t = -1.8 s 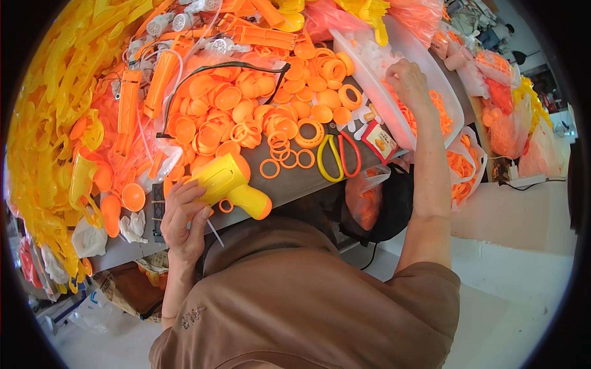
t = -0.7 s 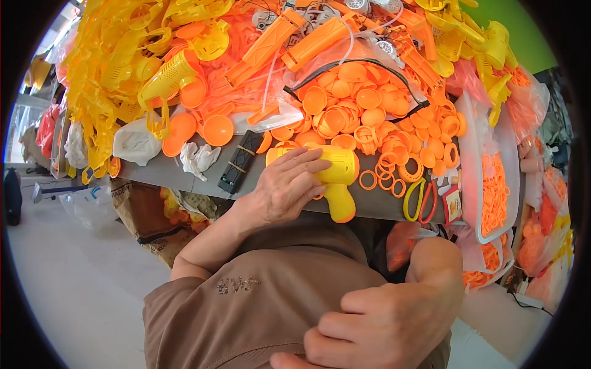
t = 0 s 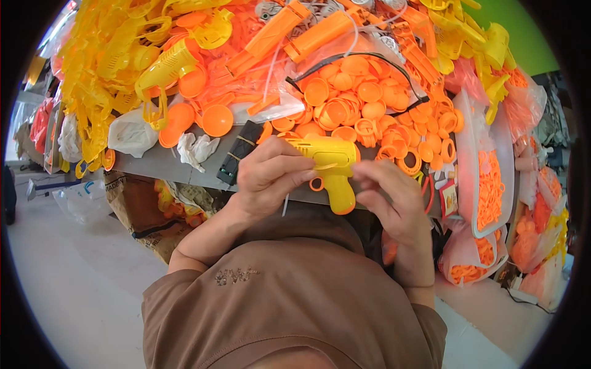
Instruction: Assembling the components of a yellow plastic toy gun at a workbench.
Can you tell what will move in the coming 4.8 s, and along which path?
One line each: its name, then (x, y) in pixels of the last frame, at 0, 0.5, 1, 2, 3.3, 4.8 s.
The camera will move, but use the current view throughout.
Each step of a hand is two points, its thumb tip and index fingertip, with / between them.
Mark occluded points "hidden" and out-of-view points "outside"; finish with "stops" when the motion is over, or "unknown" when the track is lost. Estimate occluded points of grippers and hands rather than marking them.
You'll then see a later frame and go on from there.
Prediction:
yellow Bubble logo plate: (324, 167) (319, 192) (324, 191) (324, 174) (317, 185) (331, 187)
thin yellow-orange plastic strip: hidden hidden (355, 203) (431, 72) hidden hidden
left hand: (310, 177)/(310, 166) (311, 197)/(315, 187) (315, 196)/(318, 185) (309, 181)/(313, 171) (304, 191)/(304, 182) (313, 191)/(327, 182)
right hand: (353, 202)/(354, 176) (329, 198)/(324, 188) (328, 199)/(329, 192) (438, 79)/(439, 75) (345, 171)/(339, 153) (339, 198)/(349, 183)

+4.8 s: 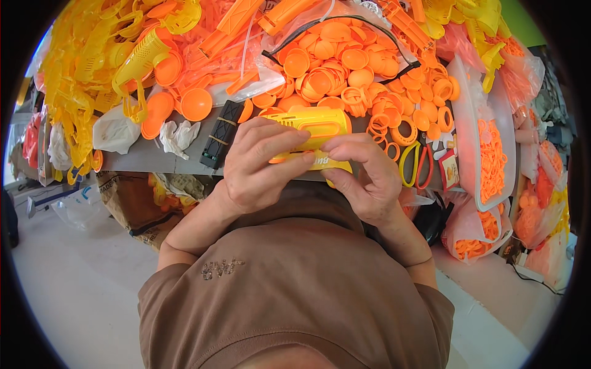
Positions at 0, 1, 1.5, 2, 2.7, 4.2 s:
yellow Bubble logo plate: (316, 161) (317, 197) (363, 123) (341, 123) (320, 132) (318, 131)
left hand: (297, 166)/(310, 156) (316, 205)/(309, 206) (300, 161)/(304, 144) (290, 157)/(303, 139) unknown
right hand: (326, 173)/(334, 154) (332, 212)/(326, 204) (364, 138)/(366, 123) (350, 133)/(350, 114) (331, 141)/(332, 120) (336, 125)/(331, 116)

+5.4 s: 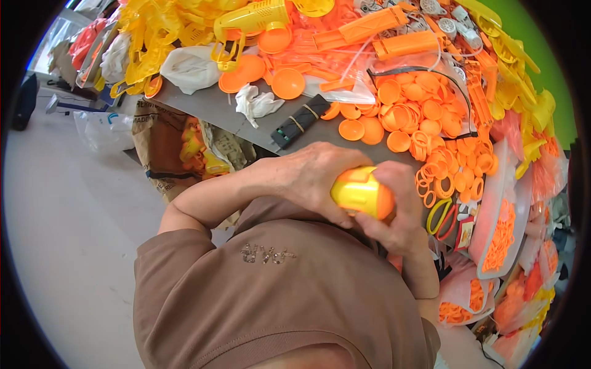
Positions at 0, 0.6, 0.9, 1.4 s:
yellow toy bubble gun: (360, 192) (262, 197) (179, 176) hidden
left hand: (346, 222)/(372, 165) (259, 223)/(268, 187) (173, 171)/(185, 167) (173, 96)/(162, 86)
right hand: (365, 211)/(380, 170) (279, 210)/(277, 169) (321, 202)/(314, 174) (355, 189)/(358, 174)

